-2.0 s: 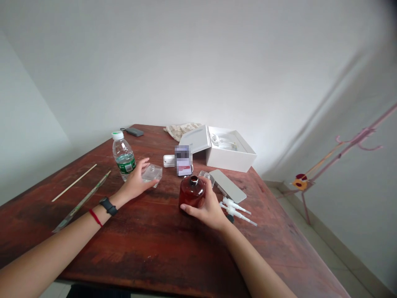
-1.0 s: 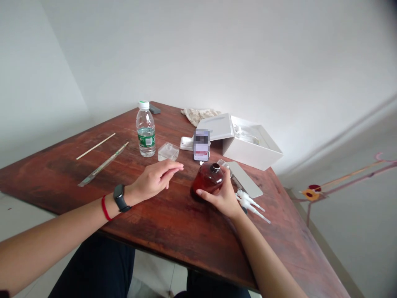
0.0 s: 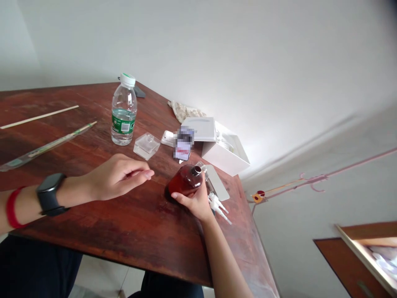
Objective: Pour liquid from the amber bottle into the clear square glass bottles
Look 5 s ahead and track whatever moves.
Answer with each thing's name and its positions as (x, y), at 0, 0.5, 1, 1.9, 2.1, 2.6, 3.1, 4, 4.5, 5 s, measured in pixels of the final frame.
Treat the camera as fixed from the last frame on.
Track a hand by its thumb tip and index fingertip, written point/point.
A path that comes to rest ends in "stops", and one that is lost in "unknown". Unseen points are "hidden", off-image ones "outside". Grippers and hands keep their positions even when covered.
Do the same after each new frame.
amber bottle: (185, 182) (184, 184) (183, 184) (183, 184) (183, 184) (183, 184) (191, 184) (210, 172) (204, 174) (201, 175)
clear square glass bottle: (202, 170) (202, 170) (201, 169) (200, 167) (193, 157) (166, 166) (169, 170) (170, 176) stops
left hand: (159, 172)/(151, 180) (195, 159)/(199, 155) (192, 172)/(200, 170) (198, 171)/(203, 160) (193, 160)/(193, 147) (162, 171)/(164, 158) (162, 177)/(169, 164) (158, 182)/(168, 169) (157, 186)/(169, 169) (156, 172)/(168, 169)
right hand: (171, 194)/(190, 169) (191, 202)/(191, 164) (228, 179)/(206, 172) (236, 173)/(224, 185) (231, 172)/(220, 183) (209, 180)/(199, 169) (183, 199)/(185, 175) (200, 172)/(208, 166) (194, 174)/(209, 164) (192, 175)/(208, 165)

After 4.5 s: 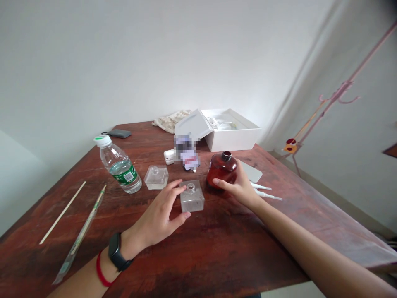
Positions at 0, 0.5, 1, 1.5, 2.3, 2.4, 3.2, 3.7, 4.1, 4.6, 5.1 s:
left hand: (187, 213)/(188, 189) (177, 203)/(187, 190) (172, 201)/(187, 190) (175, 204)/(187, 189) (185, 208)/(187, 188) (184, 208)/(186, 187) (187, 211)/(188, 189) (186, 212)/(187, 188) (186, 213)/(187, 189) (186, 214)/(187, 188) (186, 217)/(185, 189)
right hand: (212, 179)/(220, 160) (211, 181)/(220, 160) (210, 183)/(218, 164) (210, 182)/(219, 161) (208, 186)/(217, 165) (208, 186)/(218, 164) (210, 186)/(217, 162) (209, 186)/(215, 160) (210, 187)/(216, 161) (208, 192)/(217, 161) (208, 191)/(216, 161)

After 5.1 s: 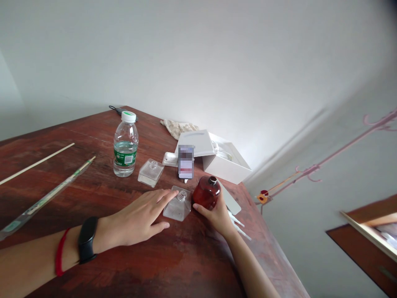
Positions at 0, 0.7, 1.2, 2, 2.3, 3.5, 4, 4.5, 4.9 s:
left hand: (165, 220)/(179, 193) (164, 221)/(179, 192) (164, 219)/(179, 193) (165, 221)/(180, 192) (165, 221)/(180, 192) (170, 210)/(177, 190) (167, 208)/(173, 182) stops

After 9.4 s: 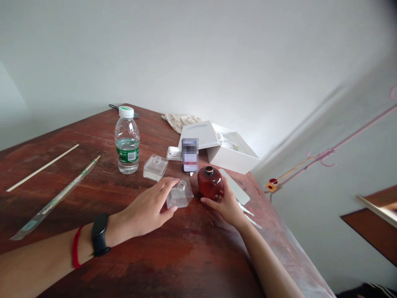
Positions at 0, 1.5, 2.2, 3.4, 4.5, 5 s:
left hand: (173, 204)/(181, 182) (173, 204)/(182, 182) (173, 204)/(182, 183) (172, 203)/(181, 182) (169, 192)/(178, 180) (168, 193)/(178, 180)

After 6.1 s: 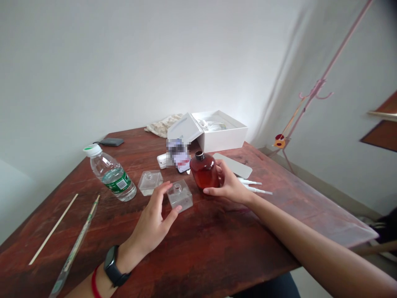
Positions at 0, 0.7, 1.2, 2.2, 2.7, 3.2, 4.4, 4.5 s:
amber bottle: (205, 171) (209, 165) (211, 166) (210, 171) (208, 178) (208, 177) (206, 180) (206, 180)
clear square glass bottle: (180, 196) (180, 199) (182, 203) (177, 201) (170, 206) (170, 202) (178, 204) (178, 205)
left hand: (176, 204)/(172, 185) (177, 207)/(172, 187) (178, 211)/(174, 188) (177, 207)/(170, 185) (169, 216)/(171, 203) (171, 222)/(181, 216) (178, 216)/(189, 200) (175, 213)/(185, 199)
right hand: (204, 191)/(207, 166) (219, 172)/(209, 158) (221, 162)/(210, 160) (219, 162)/(209, 170) (218, 166)/(208, 177) (217, 170)/(208, 175) (214, 175)/(208, 169) (215, 174)/(209, 168)

